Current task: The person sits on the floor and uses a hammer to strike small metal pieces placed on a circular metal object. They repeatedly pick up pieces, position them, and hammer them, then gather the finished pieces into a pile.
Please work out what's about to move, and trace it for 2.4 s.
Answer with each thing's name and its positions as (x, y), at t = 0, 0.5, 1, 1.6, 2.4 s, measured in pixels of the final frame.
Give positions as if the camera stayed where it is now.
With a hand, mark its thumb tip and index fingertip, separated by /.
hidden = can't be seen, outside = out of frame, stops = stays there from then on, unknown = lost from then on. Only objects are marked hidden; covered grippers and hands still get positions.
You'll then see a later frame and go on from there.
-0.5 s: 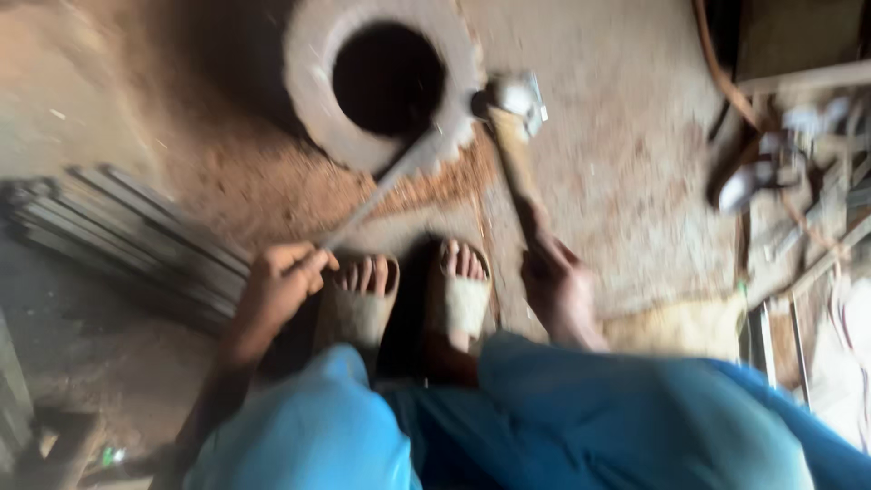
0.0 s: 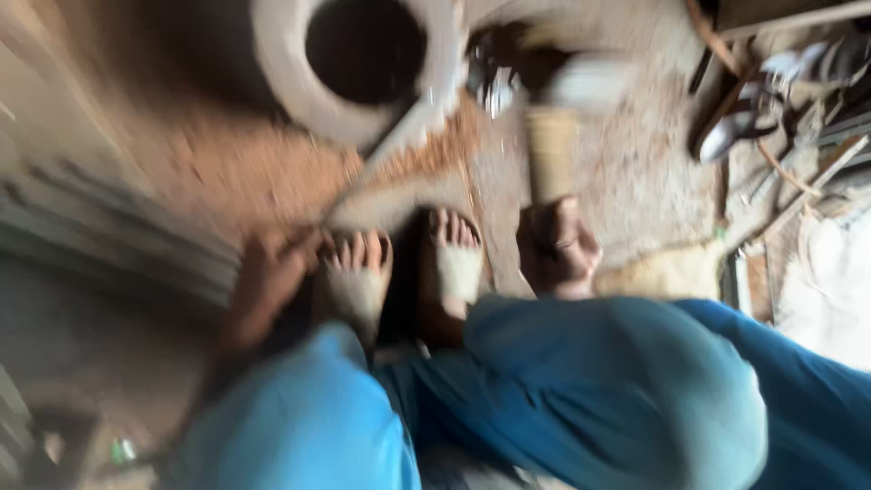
wooden-handled hammer: (555, 136) (568, 143) (505, 183) (520, 186) (531, 178)
thin metal bar: (367, 167) (371, 166) (349, 161) (343, 214) (347, 184)
left hand: (323, 234)/(330, 241) (318, 233)/(328, 241) (294, 225)/(315, 249) (308, 238)/(306, 234) (307, 215)/(292, 202)
right hand: (517, 240)/(520, 215) (533, 218)/(583, 186) (499, 239)/(515, 221) (542, 203)/(547, 186) (608, 220)/(630, 211)

